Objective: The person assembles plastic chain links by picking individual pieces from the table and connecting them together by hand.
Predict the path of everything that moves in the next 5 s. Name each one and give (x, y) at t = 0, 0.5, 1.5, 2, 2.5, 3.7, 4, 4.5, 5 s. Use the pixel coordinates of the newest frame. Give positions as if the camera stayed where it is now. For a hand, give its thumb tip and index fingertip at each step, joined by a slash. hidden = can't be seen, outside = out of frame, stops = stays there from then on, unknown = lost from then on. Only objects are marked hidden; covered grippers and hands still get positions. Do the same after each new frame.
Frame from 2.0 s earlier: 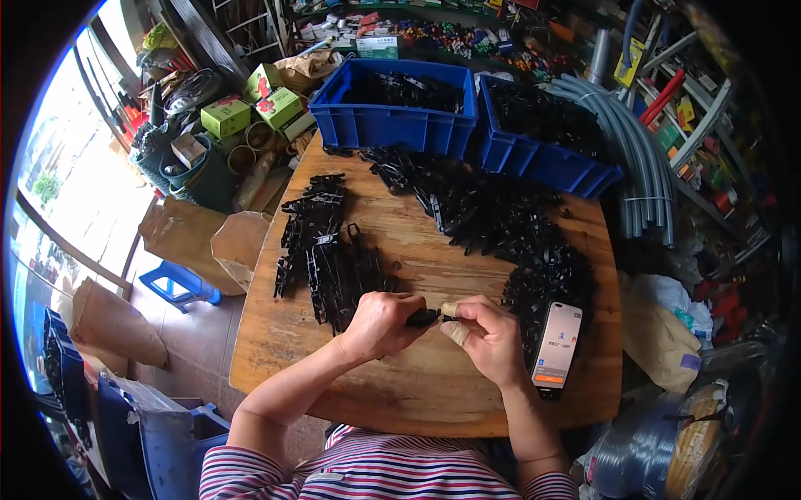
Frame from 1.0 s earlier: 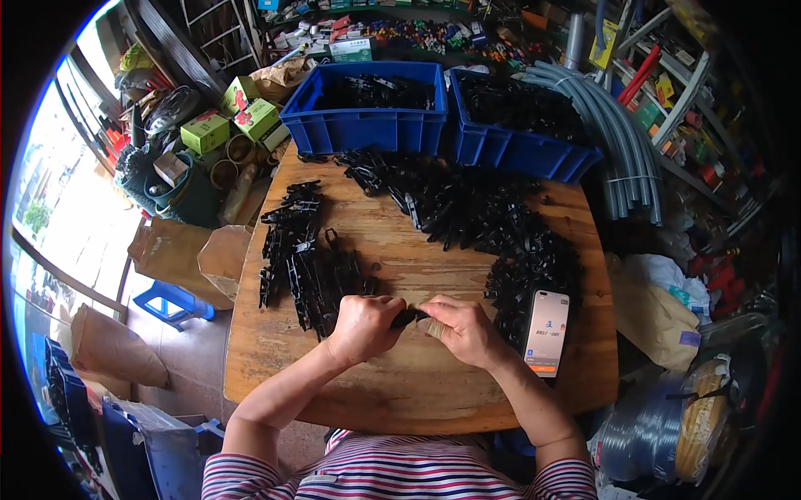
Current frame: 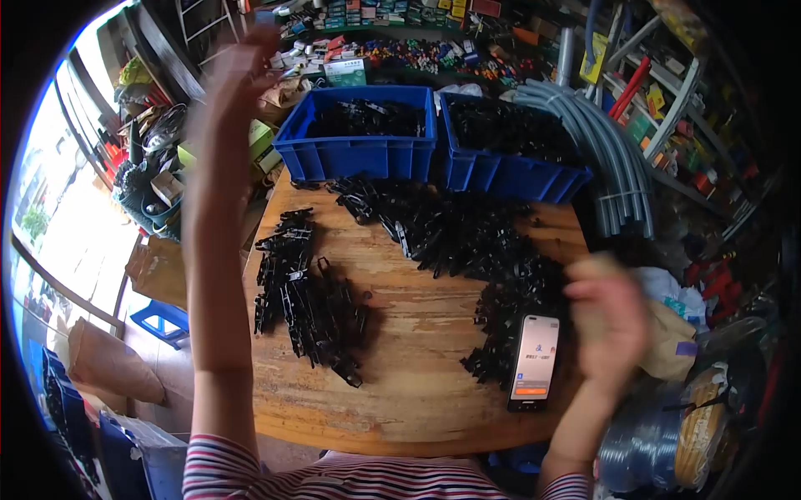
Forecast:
heap of black plastic links: (407, 222) (407, 222) (381, 238) (385, 250) (388, 264) (391, 252) stops

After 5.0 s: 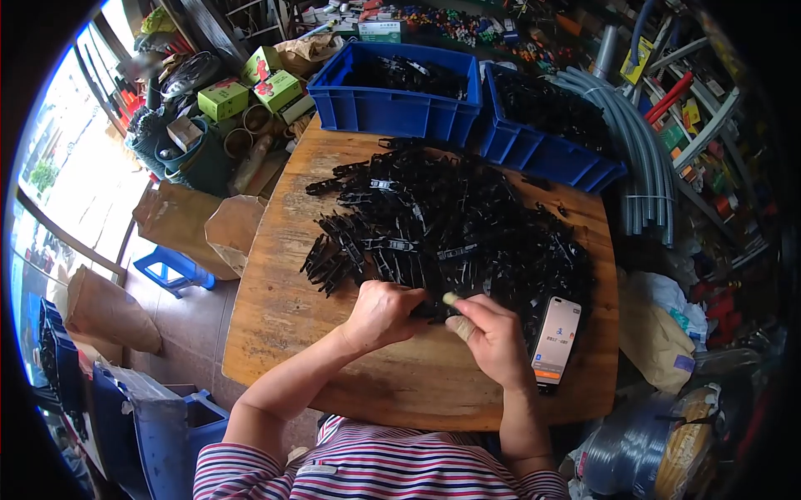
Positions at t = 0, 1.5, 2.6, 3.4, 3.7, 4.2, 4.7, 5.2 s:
black plastic chain link: (428, 310) (398, 104) hidden hidden hidden hidden hidden hidden
black plastic chain link: hidden hidden (416, 301) (417, 323) (418, 324) (405, 186) hidden hidden
left hand: (431, 320)/(416, 305) (418, 119)/(404, 109) (418, 314)/(415, 287) (420, 331)/(413, 314) (426, 329)/(412, 320) (420, 194)/(415, 185) (421, 236)/(399, 228) (425, 293)/(422, 274)
right hand: (450, 321)/(452, 302) (506, 307)/(505, 309) (433, 324)/(433, 305) (427, 331)/(434, 313) (437, 333)/(433, 307) (507, 304)/(506, 303) (499, 293)/(499, 285) (470, 288)/(470, 280)

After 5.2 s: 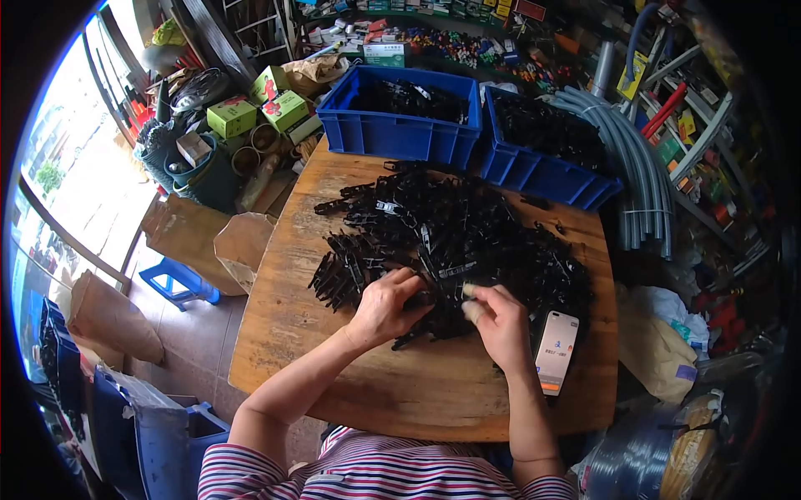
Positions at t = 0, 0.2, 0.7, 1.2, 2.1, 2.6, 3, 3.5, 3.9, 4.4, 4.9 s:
black plastic chain link: (418, 300) (430, 308) (427, 314) (423, 316) hidden hidden hidden hidden hidden hidden hidden
black plastic chain link: hidden hidden hidden hidden hidden (427, 297) (424, 323) (427, 324) (427, 331) (424, 329) (412, 119)
left hand: (428, 307)/(425, 290) (426, 321)/(424, 301) (422, 324)/(419, 309) (419, 325)/(412, 314) (399, 212)/(397, 200) (417, 306)/(407, 286) (427, 336)/(423, 317) (432, 332)/(415, 322) (420, 339)/(413, 327) (429, 338)/(418, 325) (421, 152)/(406, 127)
right hand: (470, 303)/(470, 295) (457, 311)/(461, 307) (446, 318)/(452, 312) (433, 329)/(434, 306) (503, 308)/(505, 301) (443, 312)/(445, 299) (452, 329)/(454, 316) (449, 333)/(451, 322) (445, 341)/(443, 323) (445, 339)/(443, 319) (502, 320)/(510, 317)

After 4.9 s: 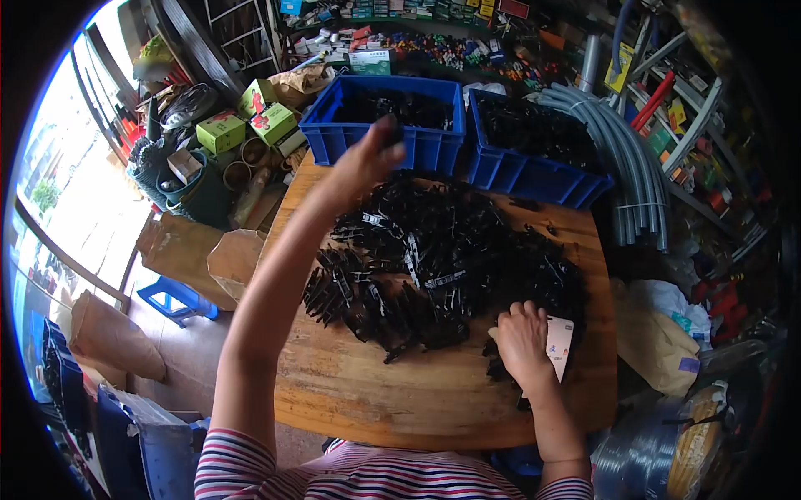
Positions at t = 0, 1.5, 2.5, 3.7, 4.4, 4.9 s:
black plastic chain link: hidden hidden hidden (415, 327) (416, 343) (424, 342)
left hand: (400, 163)/(385, 138) (417, 353)/(404, 336) (401, 126)/(388, 105) (422, 335)/(413, 323) (414, 356)/(400, 340) (425, 353)/(411, 340)
right hand: (493, 328)/(502, 324) (428, 354)/(428, 333) (499, 324)/(508, 320) (437, 336)/(439, 318) (429, 354)/(427, 336) (442, 351)/(438, 329)

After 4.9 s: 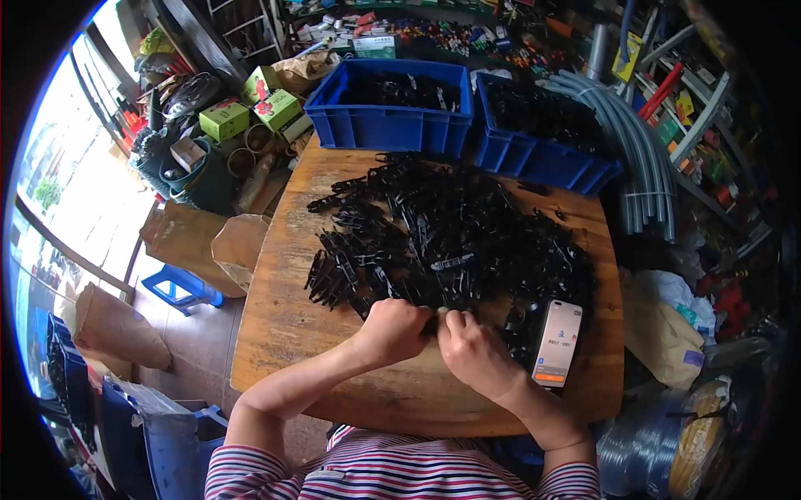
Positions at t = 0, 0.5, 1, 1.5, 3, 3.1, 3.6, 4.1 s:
black plastic chain link: hidden hidden hidden hidden (419, 311) (422, 316) (427, 316) (425, 329)
left hand: (433, 336)/(418, 323) (409, 159)/(393, 151) (408, 182)/(403, 168) (438, 78)/(416, 42) (433, 325)/(432, 314) (433, 326)/(430, 316) (435, 324)/(413, 320) (422, 339)/(414, 325)
right hand: (450, 334)/(446, 311) (493, 307)/(498, 280) (497, 311)/(501, 287) (514, 303)/(517, 282) (446, 317)/(440, 307) (442, 318)/(438, 308) (451, 314)/(451, 307) (442, 341)/(440, 324)

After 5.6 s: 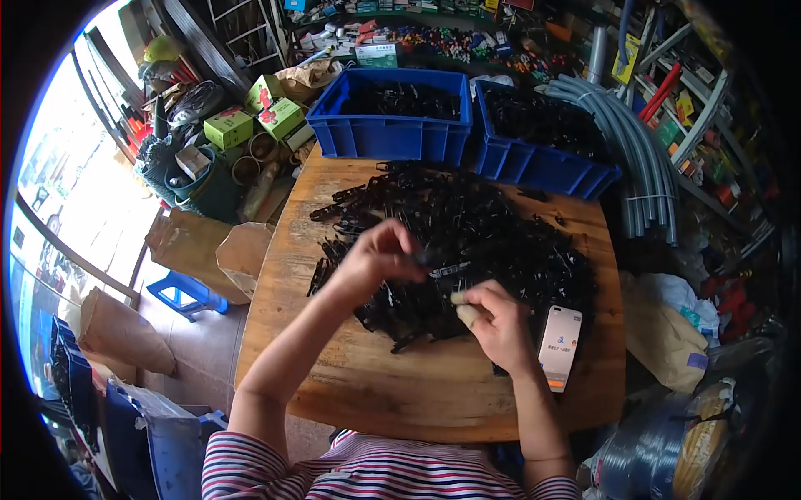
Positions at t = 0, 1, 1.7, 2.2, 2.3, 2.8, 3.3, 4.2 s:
black plastic chain link: (419, 256) (421, 321) (426, 331) (442, 316) (401, 213) hidden hidden hidden
black plastic chain link: hidden hidden hidden hidden hidden hidden (433, 252) (421, 313)
left hand: (415, 263)/(407, 245) (435, 328)/(418, 318) (434, 346)/(427, 326) (442, 317)/(435, 300) (412, 223)/(406, 210) (441, 262)/(445, 240) (435, 269)/(441, 245) (432, 320)/(413, 312)
right hand: (466, 308)/(463, 300) (439, 328)/(442, 318) (448, 341)/(442, 320) (475, 328)/(473, 320) (510, 312)/(509, 304) (518, 296)/(519, 297) (514, 300)/(519, 298) (457, 312)/(455, 297)

